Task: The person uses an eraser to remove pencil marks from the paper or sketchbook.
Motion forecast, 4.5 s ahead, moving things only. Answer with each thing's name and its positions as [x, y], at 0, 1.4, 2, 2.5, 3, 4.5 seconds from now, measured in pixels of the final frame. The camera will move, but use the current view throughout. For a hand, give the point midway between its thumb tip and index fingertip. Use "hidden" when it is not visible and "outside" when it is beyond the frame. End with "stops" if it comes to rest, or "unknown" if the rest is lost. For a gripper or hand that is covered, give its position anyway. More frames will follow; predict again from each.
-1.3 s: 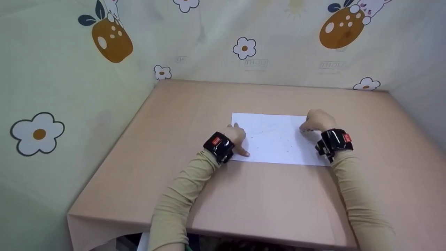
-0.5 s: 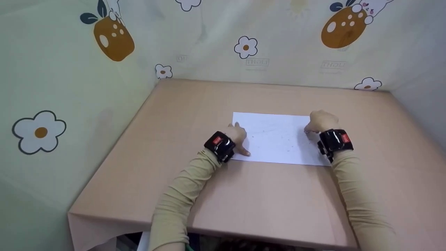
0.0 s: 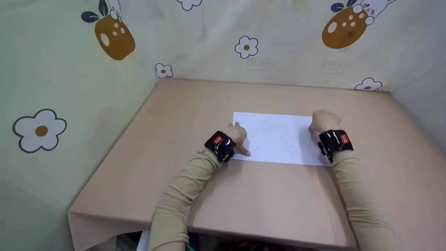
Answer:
small white eraser: [311, 132] hidden [275, 131] [266, 134] [268, 137] [255, 133]

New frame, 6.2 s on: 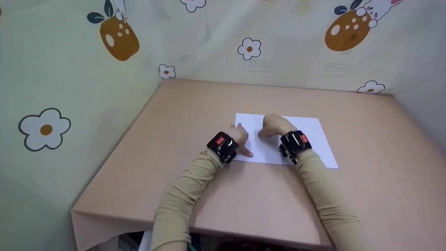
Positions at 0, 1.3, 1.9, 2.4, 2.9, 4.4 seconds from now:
small white eraser: [261, 137] [258, 132] [260, 132] [257, 133] hidden [297, 131]

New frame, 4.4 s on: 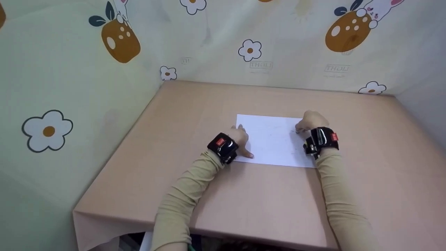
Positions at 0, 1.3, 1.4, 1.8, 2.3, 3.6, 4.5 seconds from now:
small white eraser: [298, 132] [299, 133] [300, 133] [295, 130] [256, 130] [258, 131] [276, 128]
right hand: [298, 132] [301, 135] [301, 135] [293, 132] [257, 132] [259, 131] [276, 130]

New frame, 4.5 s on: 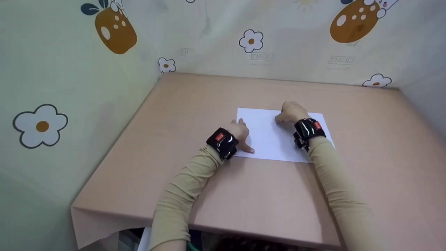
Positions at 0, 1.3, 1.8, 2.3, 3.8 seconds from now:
small white eraser: [277, 122] [290, 121] [295, 124] [283, 124] [297, 117]
right hand: [277, 124] [290, 123] [297, 124] [283, 126] [296, 120]

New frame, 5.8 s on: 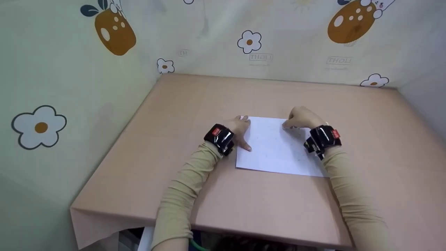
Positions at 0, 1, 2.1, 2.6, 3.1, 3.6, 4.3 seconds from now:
small white eraser: [285, 128] [275, 130] [290, 128] [280, 130] [275, 123] [273, 126] [259, 129]
right hand: [287, 130] [278, 131] [291, 127] [281, 132] [274, 126] [274, 128] [259, 130]

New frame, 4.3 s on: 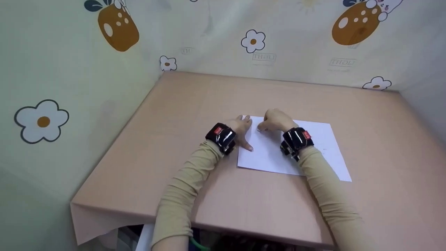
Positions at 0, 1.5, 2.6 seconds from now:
small white eraser: [260, 130] [279, 127] hidden
right hand: [260, 130] [280, 129] unknown

